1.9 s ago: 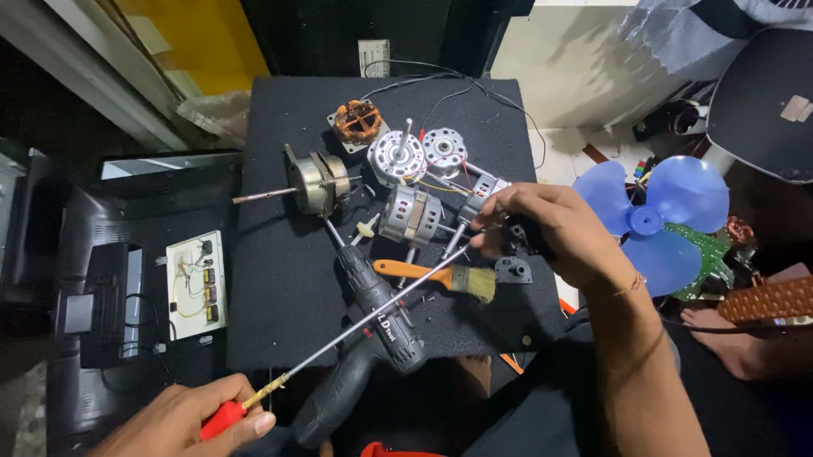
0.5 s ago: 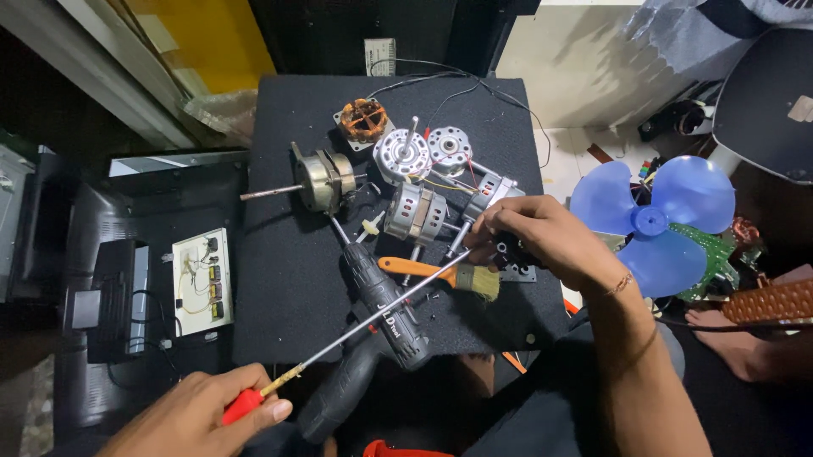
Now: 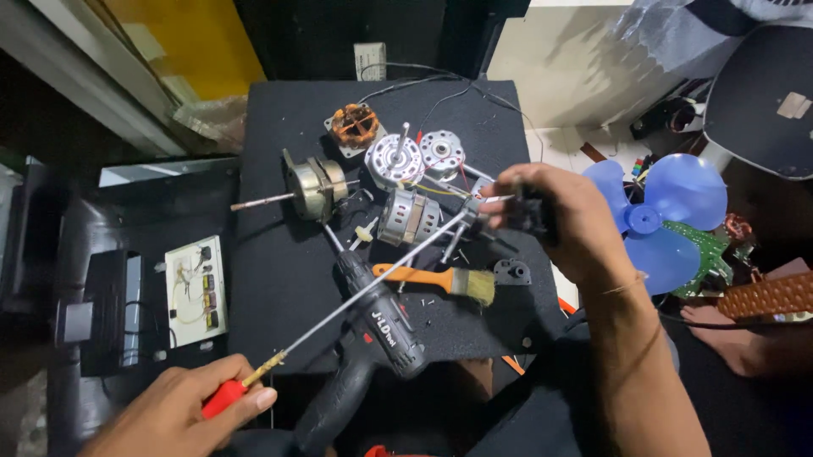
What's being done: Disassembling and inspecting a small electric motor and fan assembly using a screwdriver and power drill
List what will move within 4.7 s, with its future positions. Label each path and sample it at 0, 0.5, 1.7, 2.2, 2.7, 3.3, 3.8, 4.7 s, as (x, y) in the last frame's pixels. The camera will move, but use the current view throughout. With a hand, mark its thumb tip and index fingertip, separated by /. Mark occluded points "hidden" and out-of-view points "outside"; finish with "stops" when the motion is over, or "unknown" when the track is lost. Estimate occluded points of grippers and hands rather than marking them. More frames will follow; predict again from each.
long screwdriver with red and black handle: (325, 321) (388, 230) (322, 188) (358, 211) (367, 199) stops
black plastic gearbox housing: (530, 212) (546, 195) (556, 191) (554, 190) (549, 191) (544, 192) (539, 197) (529, 204)
left hand: (275, 391)/(224, 413) (360, 332)/(341, 354) (308, 264)/(299, 263) (344, 263)/(333, 255) (368, 254)/(353, 240) (426, 255)/(425, 250) (425, 261)/(421, 262) (428, 258)/(425, 260)
right hand: (519, 180)/(501, 187) (554, 167)/(532, 153) (560, 157)/(544, 160) (557, 157)/(544, 160) (557, 159)/(536, 158) (549, 160)/(529, 159) (542, 163)/(521, 163) (531, 170)/(511, 170)

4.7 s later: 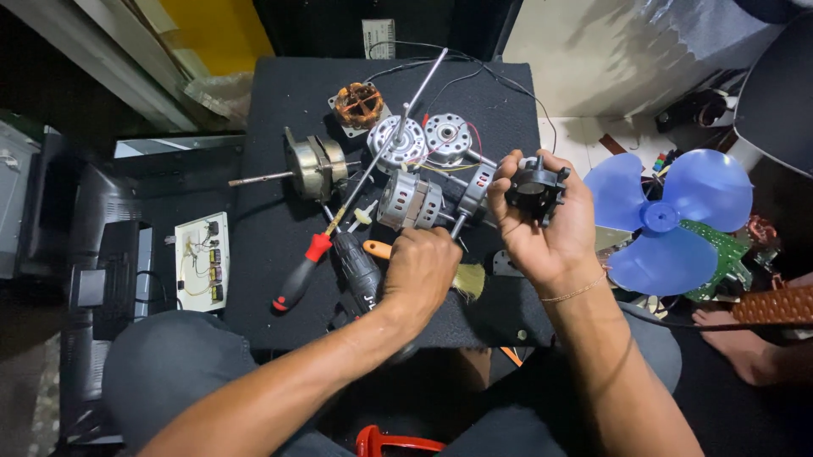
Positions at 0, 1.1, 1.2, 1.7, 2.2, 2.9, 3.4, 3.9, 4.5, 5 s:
black plastic gearbox housing: (536, 190) (519, 194) (519, 195) (515, 204) (500, 204) (492, 206) (485, 208) stops
left hand: (430, 242)/(427, 243) (456, 216)/(465, 216) (463, 215)/(473, 208) (497, 219)/(508, 207) (484, 204)/(495, 203) (474, 196)/(480, 208) (477, 201)/(479, 204) (472, 195)/(481, 195) (466, 203)/(470, 198) (455, 201)/(467, 196)
right hand: (540, 154)/(519, 153) (520, 163)/(504, 165) (517, 164)/(501, 165) (504, 185)/(491, 172) (496, 193)/(487, 174) (480, 191)/(480, 179) (478, 190)/(477, 181) (483, 192)/(481, 187) (482, 189)/(480, 189) (474, 193)/(474, 191)

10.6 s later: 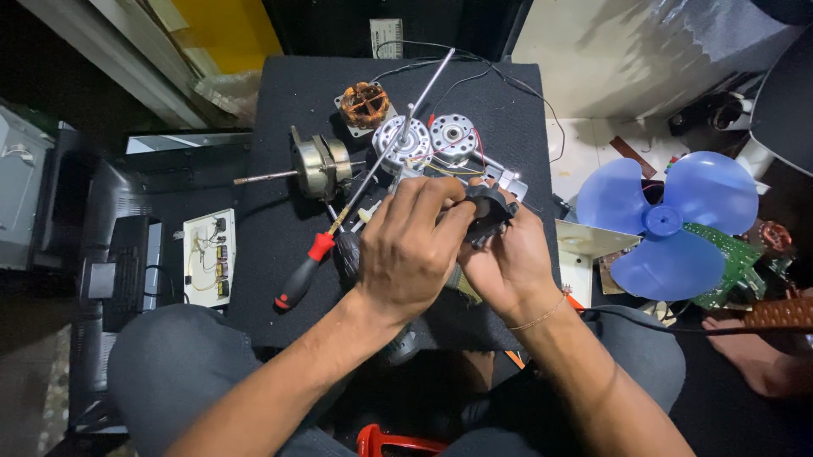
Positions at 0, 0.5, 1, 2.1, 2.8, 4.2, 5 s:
black plastic gearbox housing: (488, 212) (486, 211) (484, 211) (484, 206) (476, 200) (466, 204) (464, 207)
left hand: (467, 201)/(467, 209) (472, 199)/(462, 211) (467, 193)/(460, 206) (463, 201)/(458, 206) (454, 193)/(450, 194) (448, 192)/(443, 204) (440, 193)/(441, 208)
right hand: (490, 189)/(482, 189) (490, 188)/(482, 190) (489, 187)/(479, 187) (499, 179)/(482, 175) (495, 179)/(478, 172) (476, 182)/(460, 181) (475, 181)/(465, 189)

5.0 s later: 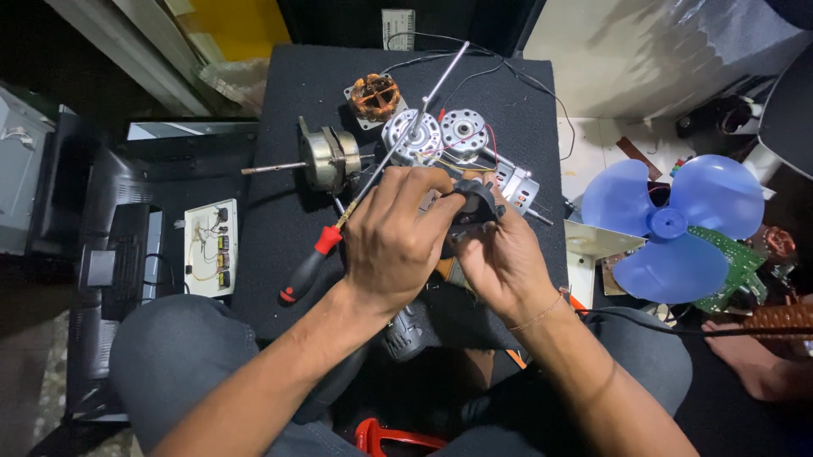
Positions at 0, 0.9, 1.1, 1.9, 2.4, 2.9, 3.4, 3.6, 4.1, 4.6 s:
long screwdriver with red and black handle: (377, 173) (377, 173) (377, 173) (377, 173) (377, 173) (377, 173) (377, 173) (377, 173) (375, 178) (322, 173)
black plastic gearbox housing: (475, 204) (475, 205) (474, 204) (474, 207) (474, 208) (468, 208) (467, 208) (511, 188) (577, 156) (596, 141)
left hand: (454, 189)/(454, 205) (456, 198)/(453, 205) (457, 199)/(453, 203) (459, 197)/(452, 204) (450, 198)/(452, 205) (448, 198)/(440, 206) (439, 192)/(444, 207) (419, 188)/(422, 188) (356, 236)/(330, 228) (293, 231)/(292, 239)
right hand: (488, 178)/(477, 186) (482, 184)/(474, 192) (481, 183)/(476, 191) (484, 189)/(486, 197) (476, 189)/(473, 195) (482, 180)/(474, 190) (479, 177)/(464, 185) (533, 161)/(514, 162) (594, 138)/(579, 134) (604, 126)/(592, 117)

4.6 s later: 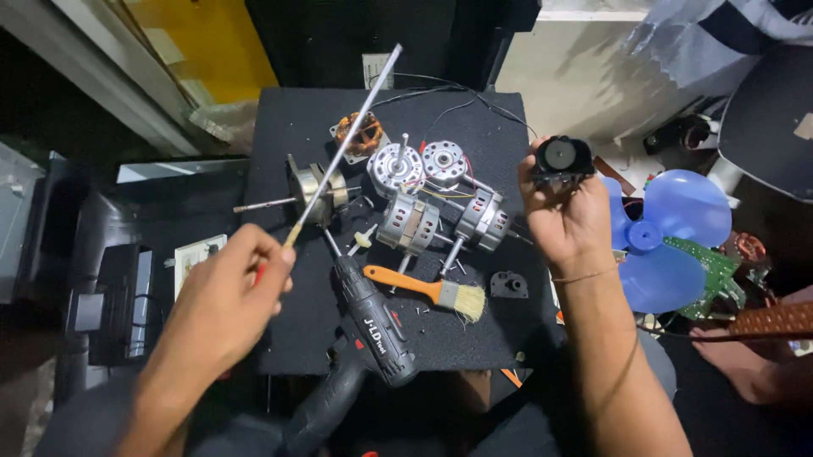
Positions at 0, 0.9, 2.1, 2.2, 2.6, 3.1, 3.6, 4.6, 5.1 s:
long screwdriver with red and black handle: (313, 203) (427, 323) (435, 323) (434, 323) (438, 324) (435, 319) (432, 318) (433, 313) (433, 321)
black plastic gearbox housing: (563, 161) (560, 168) (567, 177) stops
left hand: (287, 259)/(285, 266) (369, 408)/(394, 363) (381, 413)/(402, 363) (380, 413)/(400, 363) (381, 414)/(403, 364) (382, 410)/(402, 357) (381, 402)/(401, 350) stops
right hand: (569, 147)/(558, 141) (567, 147)/(563, 133) (582, 146)/(561, 143) (582, 147)/(561, 143) (584, 146)/(565, 143) (584, 147)/(565, 144) (587, 145)/(568, 143) (588, 144)/(571, 143) (590, 144)/(574, 146)

